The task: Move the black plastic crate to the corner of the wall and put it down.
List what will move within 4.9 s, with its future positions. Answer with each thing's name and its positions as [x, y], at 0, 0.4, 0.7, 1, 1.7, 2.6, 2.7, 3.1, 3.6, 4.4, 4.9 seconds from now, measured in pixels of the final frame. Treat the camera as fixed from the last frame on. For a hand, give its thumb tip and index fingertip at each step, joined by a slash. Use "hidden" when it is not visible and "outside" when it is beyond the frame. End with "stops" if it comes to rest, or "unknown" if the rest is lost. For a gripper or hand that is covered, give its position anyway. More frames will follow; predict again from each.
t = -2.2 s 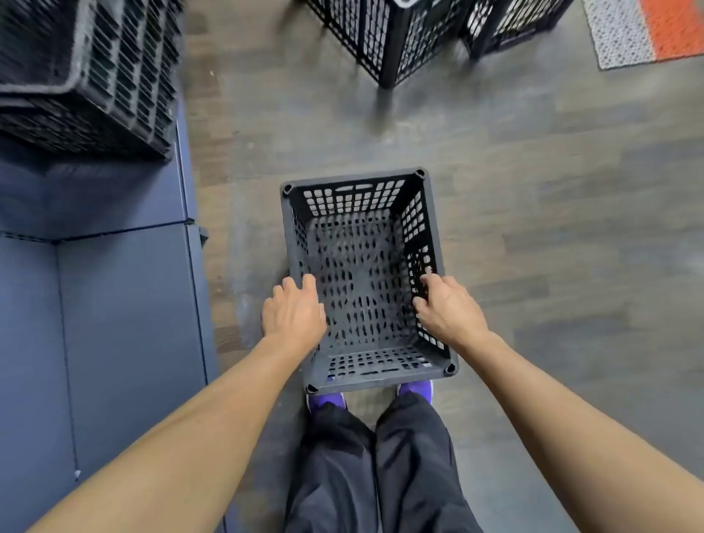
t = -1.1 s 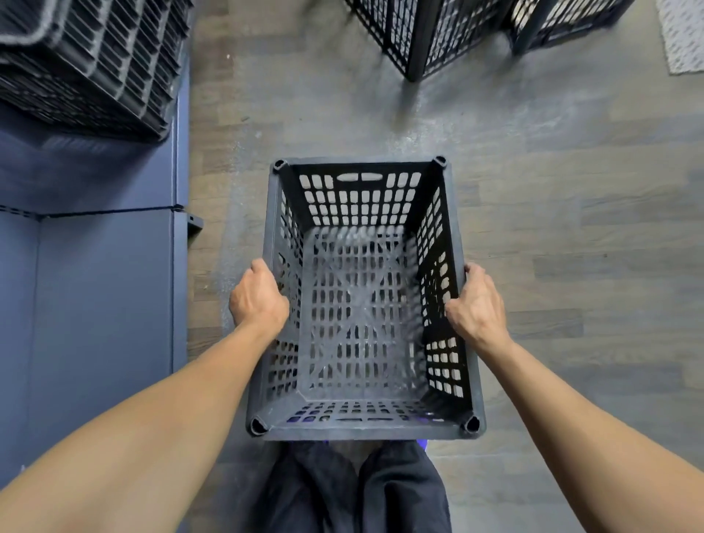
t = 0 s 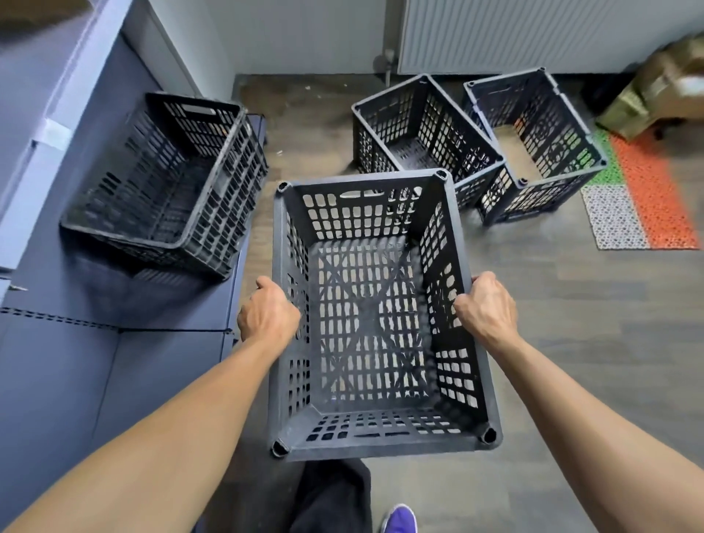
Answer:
black plastic crate: [374, 316] [349, 256] [354, 216] [367, 164] [332, 77] [314, 0] outside outside outside [290, 12] [286, 27]
left hand: [277, 305]/[264, 294] [262, 238]/[244, 226] [272, 202]/[252, 189] [284, 156]/[263, 145] [257, 62]/[241, 58] outside outside outside outside [266, 45]/[258, 54] [282, 58]/[283, 70]
right hand: [471, 297]/[477, 287] [447, 242]/[453, 238] [444, 197]/[446, 195] [459, 139]/[458, 140] [409, 49]/[408, 53] outside outside outside outside outside [306, 6]/[305, 2]

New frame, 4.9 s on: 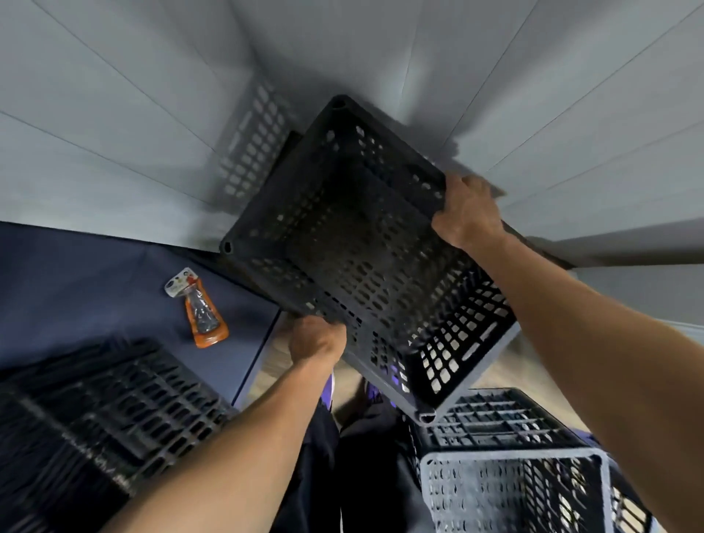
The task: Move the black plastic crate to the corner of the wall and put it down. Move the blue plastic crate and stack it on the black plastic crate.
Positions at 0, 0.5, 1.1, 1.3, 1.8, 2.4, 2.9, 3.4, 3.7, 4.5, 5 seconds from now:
black plastic crate: [374, 258] [379, 255] [380, 244] [380, 238] [383, 235] [383, 226] [369, 216] stops
left hand: [335, 323]/[329, 335] [366, 333]/[354, 340] [361, 316]/[349, 319] [358, 336]/[353, 308] [389, 338]/[384, 321] [391, 328]/[380, 308] [401, 389]/[390, 371] [424, 459]/[410, 432] [424, 522]/[413, 480] outside outside
right hand: [444, 219]/[450, 188] [416, 217]/[427, 173] [413, 289]/[413, 264] [416, 326]/[414, 309] [423, 366]/[434, 352] [436, 352]/[435, 346] [434, 397]/[432, 374] [447, 451]/[443, 418] [435, 512]/[435, 470] outside outside

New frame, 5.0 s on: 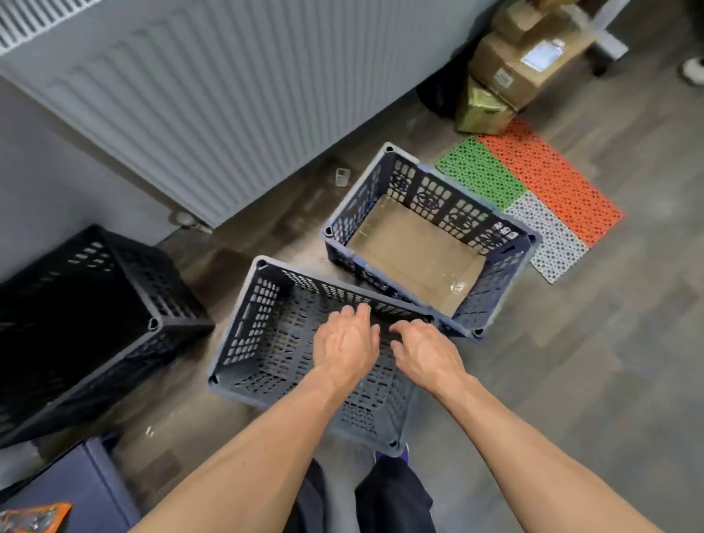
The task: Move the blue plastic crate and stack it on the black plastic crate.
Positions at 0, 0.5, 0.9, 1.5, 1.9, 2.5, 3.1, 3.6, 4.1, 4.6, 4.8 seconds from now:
blue plastic crate with cardboard liner: [427, 244] [427, 244] [427, 244] [427, 244] [414, 252] [427, 238] [469, 218] [356, 265] [161, 360] [61, 364] [41, 352]
left hand: [376, 321]/[365, 311] [361, 326]/[354, 315] [383, 292]/[371, 285] [422, 267]/[406, 266] [400, 275]/[391, 269] [402, 266]/[412, 259] [411, 226]/[418, 219] [252, 333]/[264, 321] outside outside outside
right hand: [395, 338]/[392, 324] [397, 345]/[397, 330] [415, 314]/[416, 302] [478, 247]/[479, 235] [477, 216]/[480, 199] [490, 198]/[487, 176] [535, 100]/[534, 77] [386, 133]/[378, 109] [51, 259]/[57, 235] outside outside

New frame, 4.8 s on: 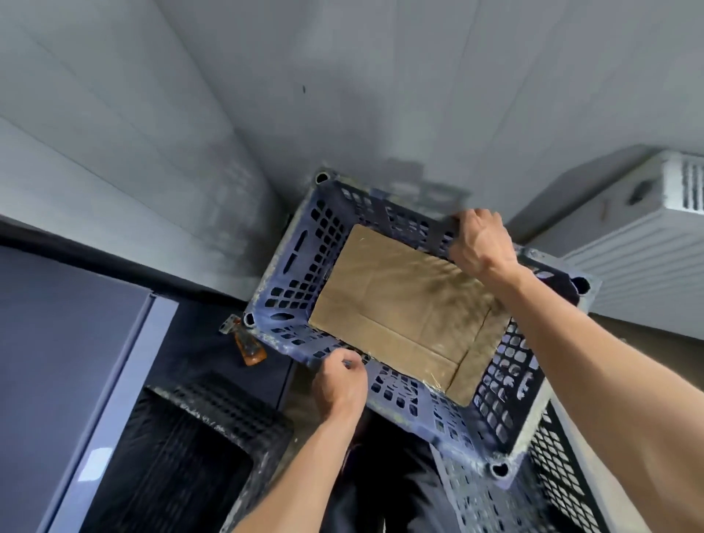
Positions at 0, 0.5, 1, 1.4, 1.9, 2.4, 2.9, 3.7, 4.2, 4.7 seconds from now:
blue plastic crate with cardboard liner: [409, 319] [378, 264] [367, 238] [364, 232] [373, 239] [379, 239] [381, 239] [379, 236] [377, 237] [377, 246]
left hand: [349, 359]/[361, 357] [339, 311]/[349, 304] [346, 282]/[354, 275] [343, 291]/[355, 276] [364, 292]/[367, 285] [331, 264]/[323, 252] [273, 246]/[257, 236] [268, 241]/[260, 236] [273, 256]/[256, 236] [287, 268]/[247, 259]
right hand: [467, 242]/[462, 225] [423, 198]/[415, 186] [406, 174]/[396, 152] [403, 166]/[390, 147] [409, 191]/[407, 158] [438, 262]/[434, 242] [480, 276]/[484, 252] [491, 281]/[484, 255] [490, 296]/[495, 251] [483, 303]/[497, 278]

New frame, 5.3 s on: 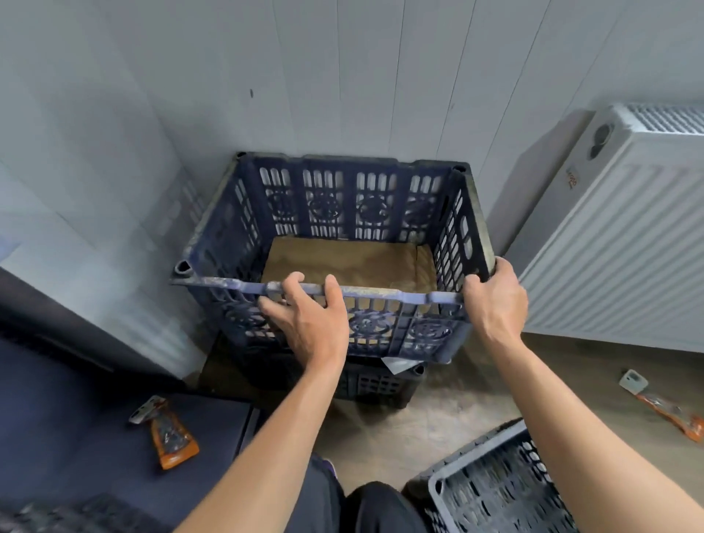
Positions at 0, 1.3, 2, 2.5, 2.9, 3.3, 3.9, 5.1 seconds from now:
blue plastic crate with cardboard liner: [343, 262] [335, 303] [330, 312] stops
left hand: [330, 278]/[305, 279] [369, 284]/[351, 288] [353, 292]/[337, 292] [341, 292]/[326, 293] [340, 296]/[325, 293] [340, 294]/[325, 290] [338, 294]/[325, 294] [328, 290]/[316, 292]
right hand: [479, 279]/[487, 265] [465, 285]/[473, 286] [450, 296]/[457, 291] [444, 298]/[449, 291] [444, 301]/[448, 294] [443, 299]/[451, 298] [442, 297]/[448, 295] [444, 301]/[446, 288]

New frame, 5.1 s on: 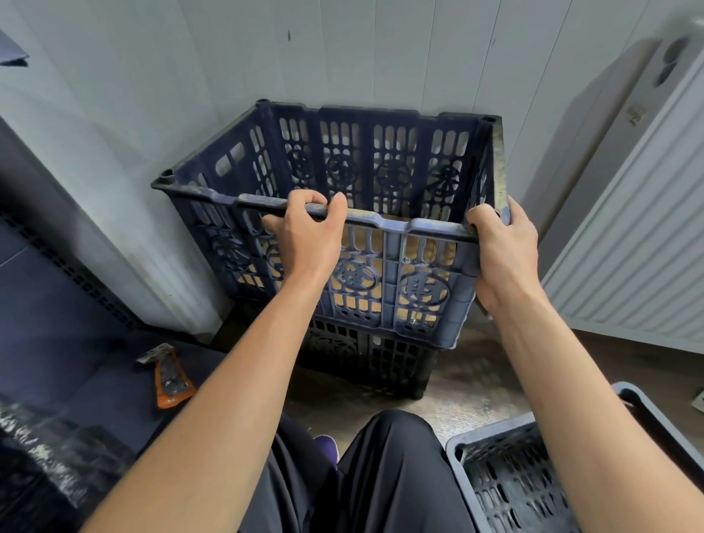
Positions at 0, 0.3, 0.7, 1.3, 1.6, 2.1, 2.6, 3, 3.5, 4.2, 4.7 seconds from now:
blue plastic crate with cardboard liner: [341, 222] [341, 223] [330, 225] [328, 227] [327, 228] [330, 223] [330, 217] [326, 220] [327, 221] [337, 227] [340, 229]
left hand: [340, 194]/[328, 202] [341, 192]/[328, 194] [318, 190]/[304, 192] [304, 261]/[296, 268] [373, 339]/[371, 345] [390, 355]/[397, 356] [401, 353]/[411, 351] [408, 349]/[412, 343] [401, 331]/[416, 342] [320, 321]/[314, 319] [291, 314]/[281, 317]
right hand: [472, 214]/[475, 205] [467, 206]/[483, 196] [448, 213]/[473, 197] [448, 213]/[473, 196] [444, 208]/[483, 199] [423, 340]/[443, 300] [433, 344]/[438, 315] [429, 347]/[437, 321] [430, 345]/[437, 319] [422, 339]/[435, 319] [422, 338]/[434, 318]

